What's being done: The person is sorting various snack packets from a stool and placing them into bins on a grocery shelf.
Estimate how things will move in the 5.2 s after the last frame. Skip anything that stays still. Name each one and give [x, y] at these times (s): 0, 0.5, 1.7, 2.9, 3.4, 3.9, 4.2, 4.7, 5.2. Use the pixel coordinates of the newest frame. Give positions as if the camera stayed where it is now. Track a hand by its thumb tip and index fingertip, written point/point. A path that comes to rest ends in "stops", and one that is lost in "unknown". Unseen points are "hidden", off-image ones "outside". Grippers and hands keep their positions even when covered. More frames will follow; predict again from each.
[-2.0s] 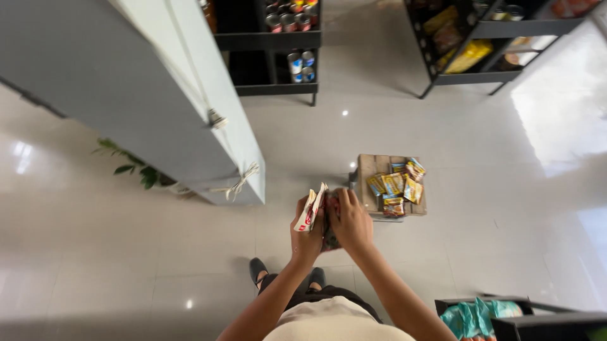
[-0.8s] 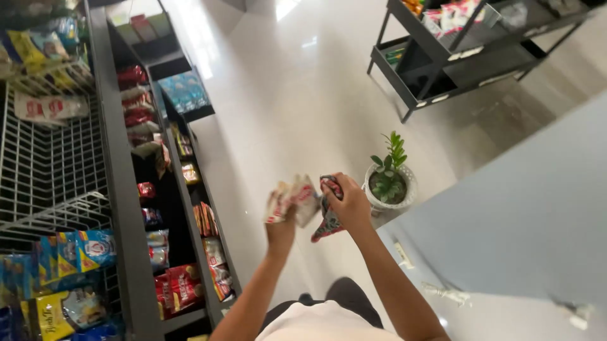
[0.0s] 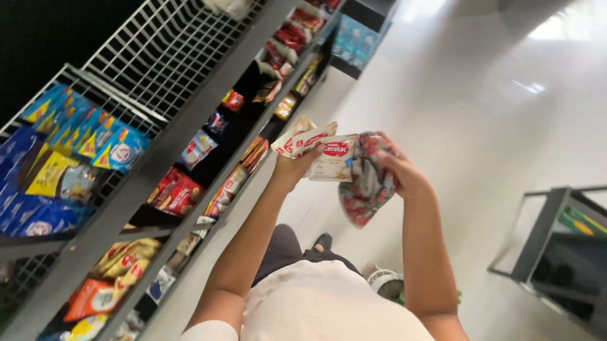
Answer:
red floral cloth: [368, 180] [333, 97] [285, 4] [279, 82] [320, 155] [344, 160] [338, 166] [333, 168] [330, 118]
white Cerelac sachets: [313, 149] [256, 85] [199, 7] [292, 103] [286, 158] [273, 197] [264, 207] [268, 186] [256, 117]
left hand: [324, 152]/[315, 137] [273, 93]/[259, 77] [214, 23]/[209, 26] [303, 94]/[276, 102] [294, 141]/[269, 153] [272, 192]/[257, 202] [256, 206]/[254, 206] [271, 180]/[258, 177] [253, 108]/[245, 110]
right hand: [373, 153]/[374, 130] [322, 86]/[325, 58] outside [271, 78]/[265, 80] [305, 147]/[297, 138] [319, 165]/[301, 161] [335, 181]/[317, 172] [317, 174]/[301, 163] [310, 112]/[298, 102]

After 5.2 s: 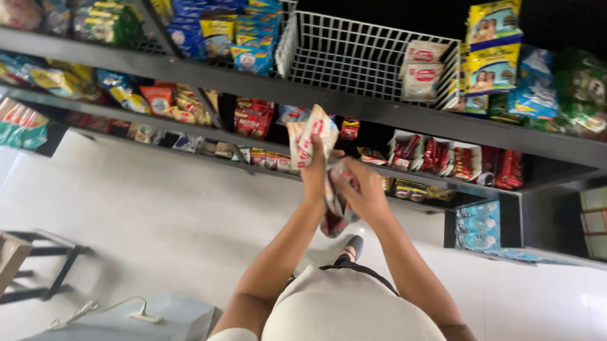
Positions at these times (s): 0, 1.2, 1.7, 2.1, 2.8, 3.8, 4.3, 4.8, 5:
red floral cloth: [337, 201] [404, 153] [419, 134] [366, 111] [229, 190] [306, 160] [274, 242] [305, 319] [288, 326]
white Cerelac sachets: [312, 137] [397, 41] [372, 61] [340, 94] [202, 190] [251, 172] [251, 265] outside outside
left hand: [313, 129]/[317, 128] [410, 34]/[397, 27] [379, 66]/[377, 62] [352, 101]/[356, 97] [213, 188]/[197, 169] [261, 173]/[232, 166] [250, 268]/[223, 262] outside outside
right hand: [331, 179]/[338, 165] [394, 119]/[406, 105] [420, 97]/[422, 96] [359, 99]/[371, 85] [218, 175]/[220, 173] [299, 131]/[300, 124] [245, 241]/[235, 241] outside [255, 335]/[234, 316]

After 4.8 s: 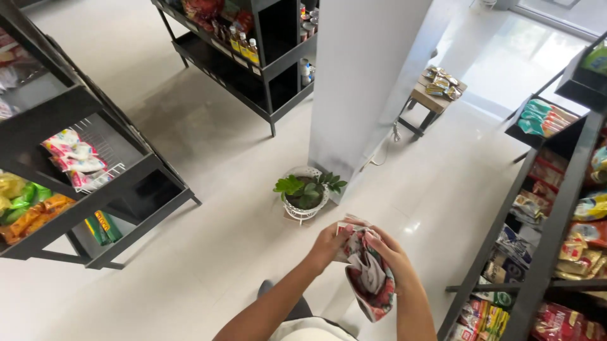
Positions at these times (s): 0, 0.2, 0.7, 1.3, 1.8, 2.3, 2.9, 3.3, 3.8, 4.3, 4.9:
red floral cloth: [370, 273] [371, 256] [292, 208] [275, 227] [330, 260] [404, 271] [434, 298] [484, 328] outside outside outside
white Cerelac sachets: [349, 232] [342, 226] [274, 200] [254, 204] [298, 234] [384, 253] [459, 256] [530, 297] outside outside outside
left hand: [351, 226]/[360, 228] [337, 216]/[344, 221] [282, 210]/[292, 204] [264, 215]/[274, 195] [299, 209]/[322, 215] [378, 221]/[382, 246] [439, 231]/[439, 250] [518, 269]/[500, 283] outside outside outside
right hand: [371, 238]/[364, 227] [387, 229]/[397, 219] [290, 190]/[306, 190] [282, 197]/[291, 197] [355, 239]/[354, 235] [406, 256]/[423, 252] [447, 279]/[452, 269] [500, 305]/[506, 305] outside outside outside

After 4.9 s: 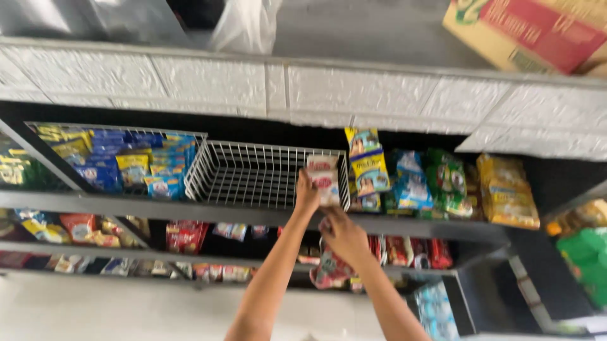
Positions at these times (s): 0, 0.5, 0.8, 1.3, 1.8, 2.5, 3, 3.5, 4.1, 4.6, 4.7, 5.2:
red floral cloth: [332, 263] [324, 234] [325, 240] [313, 261] [109, 335] outside outside outside outside outside outside outside
left hand: [313, 182]/[311, 171] [313, 195]/[315, 162] [320, 195]/[306, 185] [295, 226]/[293, 205] [102, 334]/[95, 320] outside outside outside outside outside outside outside
right hand: [323, 230]/[323, 212] [310, 217]/[320, 197] [312, 225]/[321, 220] [308, 232]/[319, 210] [97, 308]/[93, 295] outside outside outside outside outside outside outside

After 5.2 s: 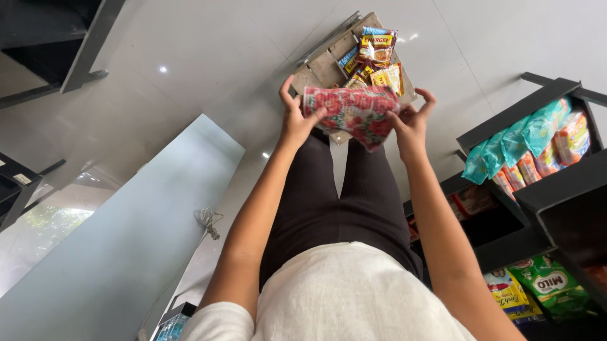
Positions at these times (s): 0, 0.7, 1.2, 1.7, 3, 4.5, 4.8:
red floral cloth: [351, 112] [351, 122] [366, 113] [368, 79] [416, 66] [358, 199] [355, 166]
brown Energen sachet: [377, 48] [377, 48] [377, 48] [377, 48] [384, 57] [334, 262] [324, 211]
left hand: [327, 110]/[293, 77] [341, 139]/[346, 109] [347, 117]/[352, 108] [370, 96]/[358, 79] [387, 64]/[373, 38] [399, 315]/[334, 192] [355, 242]/[337, 164]
right hand: [385, 111]/[417, 89] [367, 137]/[362, 116] [361, 124]/[360, 114] [388, 83]/[386, 78] [401, 85]/[438, 51] [368, 223]/[366, 185] [379, 164]/[372, 136]

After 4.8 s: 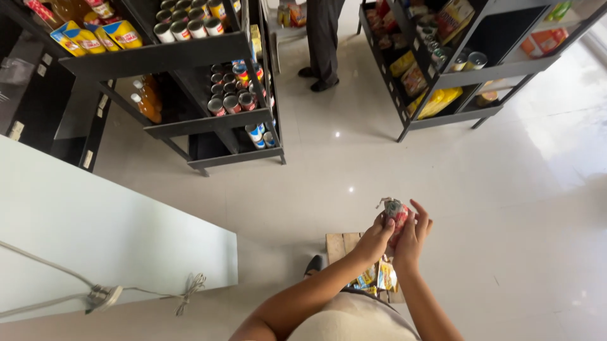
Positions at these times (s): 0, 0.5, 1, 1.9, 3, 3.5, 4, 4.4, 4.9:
red floral cloth: [396, 216] [420, 225] [447, 271] [490, 308] hidden hidden hidden outside outside
brown Energen sachet: [385, 208] [407, 220] [436, 237] [456, 288] outside outside outside outside [465, 321]
left hand: [398, 217]/[388, 212] [419, 230]/[406, 245] [444, 232]/[446, 244] [463, 304]/[469, 290] outside outside outside outside [479, 324]/[483, 303]
right hand: [410, 215]/[410, 202] [430, 219]/[421, 207] [477, 266]/[475, 266] [511, 305]/[493, 307] outside outside outside outside outside

